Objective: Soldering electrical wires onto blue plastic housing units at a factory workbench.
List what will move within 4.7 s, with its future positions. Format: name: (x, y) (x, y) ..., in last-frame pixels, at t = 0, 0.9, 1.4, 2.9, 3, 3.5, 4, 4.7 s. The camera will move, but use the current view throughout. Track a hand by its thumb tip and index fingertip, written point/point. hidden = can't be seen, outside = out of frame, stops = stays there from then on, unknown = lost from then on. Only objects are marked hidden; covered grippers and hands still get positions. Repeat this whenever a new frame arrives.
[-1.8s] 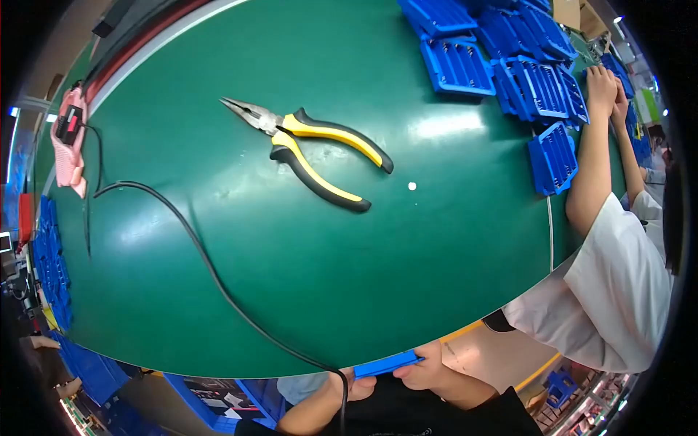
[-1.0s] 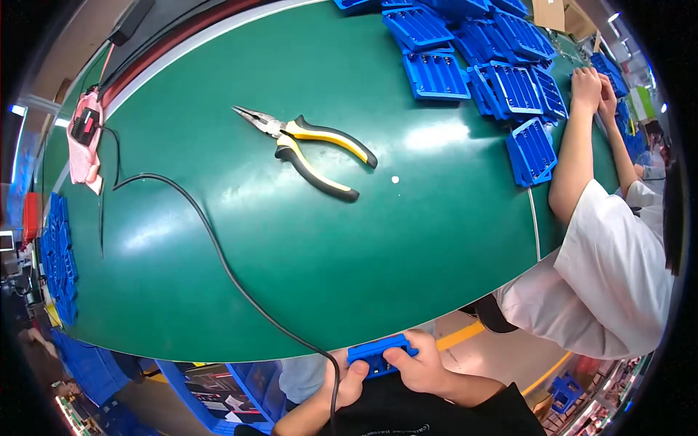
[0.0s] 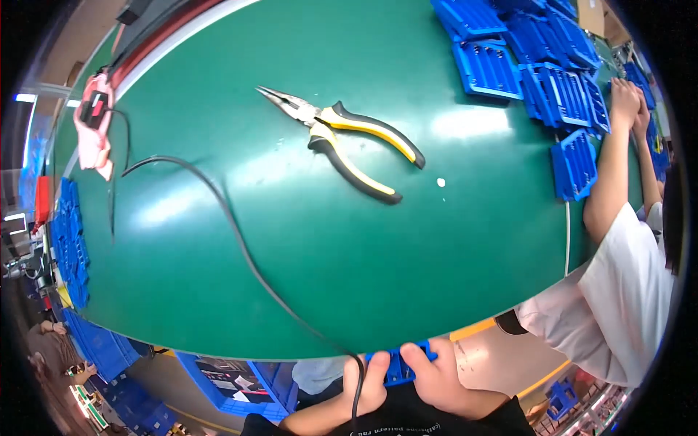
blue plastic battery housing: (399, 363) (412, 327) (402, 335) (403, 345) (404, 347) (403, 350) (405, 360) (402, 326)
left hand: (383, 355)/(393, 343) (421, 330)/(415, 317) (397, 350)/(381, 312) (390, 359)/(399, 329) (396, 361)/(399, 331) (390, 358)/(395, 326) (393, 354)/(404, 339) (393, 319)/(397, 315)
right hand: (401, 346)/(398, 362) (427, 353)/(415, 305) (411, 347)/(400, 319) (403, 346)/(398, 336) (404, 347)/(399, 337) (404, 346)/(398, 336) (409, 349)/(402, 352) (439, 314)/(436, 320)

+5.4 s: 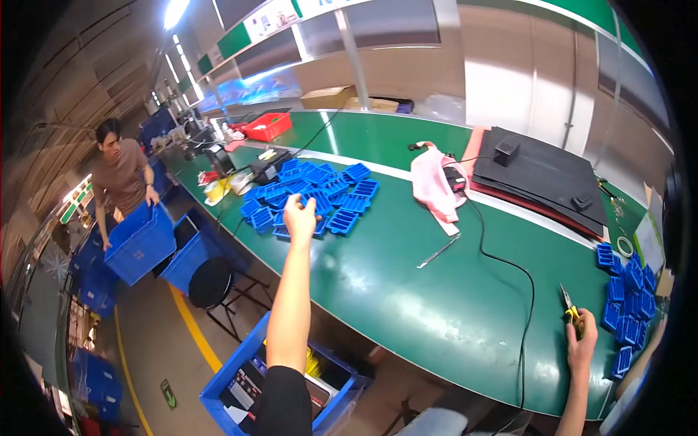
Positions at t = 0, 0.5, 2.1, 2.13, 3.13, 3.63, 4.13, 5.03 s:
yellow and black needle-nose pliers: (571, 312) (573, 297) (584, 288) (583, 287) (579, 297) (558, 308) (555, 308) (551, 310)
blue plastic battery housing: (616, 289) (616, 289) (563, 266) (558, 265) (535, 267) (529, 269) stops
left hand: (313, 198)/(301, 195) (310, 186)/(301, 166) (553, 289)/(547, 228) (549, 288)/(542, 229) (529, 283)/(538, 246) (527, 273)/(531, 261) stops
right hand: (570, 332)/(579, 325) (558, 315)/(569, 304) (563, 295)/(568, 296) (563, 295)/(568, 296) (559, 313)/(563, 303) (538, 323)/(534, 319) (534, 325)/(530, 322) (530, 327)/(527, 331)

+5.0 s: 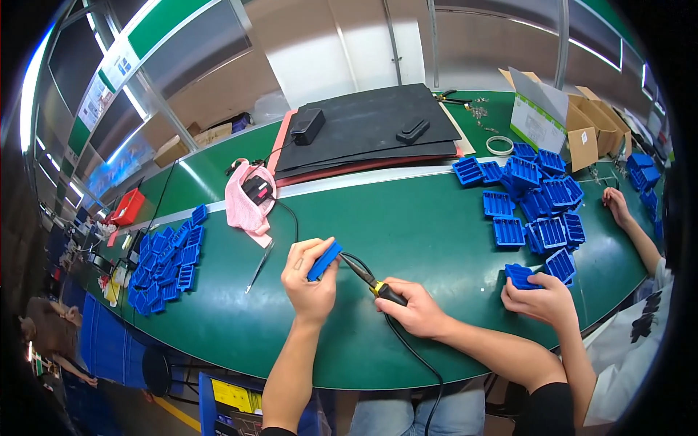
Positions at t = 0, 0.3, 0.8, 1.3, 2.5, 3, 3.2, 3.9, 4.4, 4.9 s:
yellow and black needle-nose pliers: (377, 287) (378, 288) (373, 292) (371, 297) (369, 301) (370, 302) (369, 302) (372, 297) (420, 244) (424, 251)
blue plastic battery housing: (324, 261) (324, 259) (328, 260) (327, 258) (326, 257) (329, 258) (329, 259) (310, 254) (329, 253) (333, 248)
left hand: (337, 258)/(333, 241) (338, 257)/(332, 238) (340, 255)/(335, 239) (341, 255)/(335, 239) (340, 253)/(332, 239) (341, 254)/(333, 239) (341, 253)/(334, 239) (326, 250)/(318, 236) (342, 252)/(333, 239) (347, 249)/(339, 235)
right hand: (378, 304)/(382, 307) (379, 304)/(377, 301) (377, 310)/(375, 305) (370, 313)/(381, 313) (374, 318)/(373, 310) (374, 318)/(372, 310) (372, 319)/(374, 312) (379, 314)/(379, 305) (427, 254)/(433, 243) (560, 343)/(571, 319)

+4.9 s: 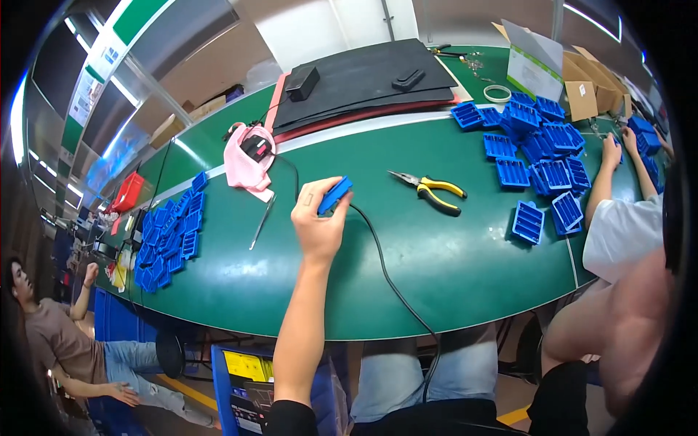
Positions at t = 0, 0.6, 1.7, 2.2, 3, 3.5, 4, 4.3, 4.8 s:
blue plastic battery housing: (335, 195) (322, 210) (326, 203) (330, 207) (336, 206) (333, 205) (472, 334) (472, 366) (460, 354)
left hand: (349, 195)/(340, 181) (334, 207)/(324, 197) (342, 200)/(332, 189) (346, 204)/(341, 191) (347, 202)/(343, 190) (347, 201)/(344, 188) (459, 341)/(479, 336) (398, 389)/(387, 357) (458, 377)/(444, 337)
right hand: (580, 277)/(589, 248) (553, 346)/(568, 317) (574, 389)/(582, 364) (587, 396)/(594, 373) (596, 399)/(599, 376) (605, 393)/(604, 373) (491, 307)/(456, 288) (478, 368)/(476, 340) (460, 360)/(469, 338)

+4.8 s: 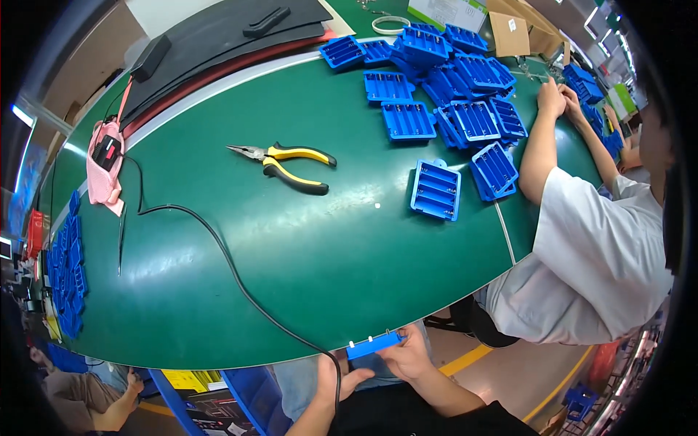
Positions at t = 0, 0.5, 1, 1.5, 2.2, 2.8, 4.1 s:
blue plastic battery housing: (373, 346) (368, 356) (367, 360) (370, 359) (377, 355) (378, 355) (380, 365)
left hand: (374, 378)/(348, 328) (368, 364)/(344, 335) (364, 367)/(353, 337) (369, 373)/(352, 338) (363, 368)/(376, 339) (366, 361)/(373, 338) (361, 363)/(372, 346)
right hand: (374, 352)/(380, 325) (381, 371)/(374, 326) (377, 375)/(368, 336) (374, 371)/(367, 346) (380, 355)/(372, 348) (378, 357)/(374, 345) (383, 362)/(373, 351)

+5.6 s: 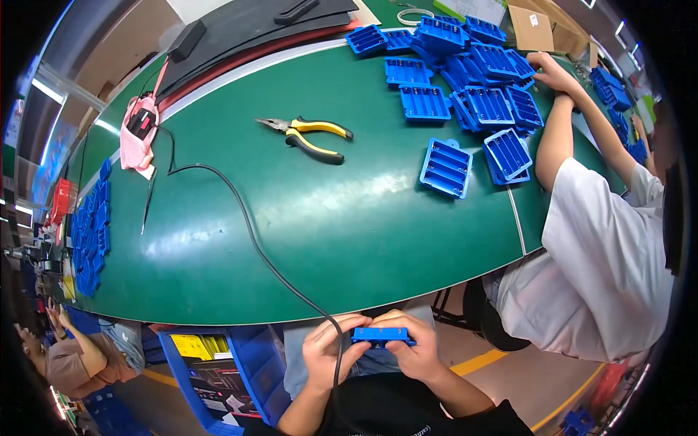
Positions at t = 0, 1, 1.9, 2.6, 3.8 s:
blue plastic battery housing: (382, 336) (409, 321) (393, 323) (389, 325) (390, 328)
left hand: (373, 341)/(364, 318) (415, 327)/(406, 313) (391, 339)/(374, 302) (383, 332)/(373, 304) (379, 332)/(389, 312)
right hand: (383, 344)/(377, 329) (416, 342)/(424, 291) (390, 337)/(393, 299) (393, 330)/(387, 306) (392, 327)/(386, 321)

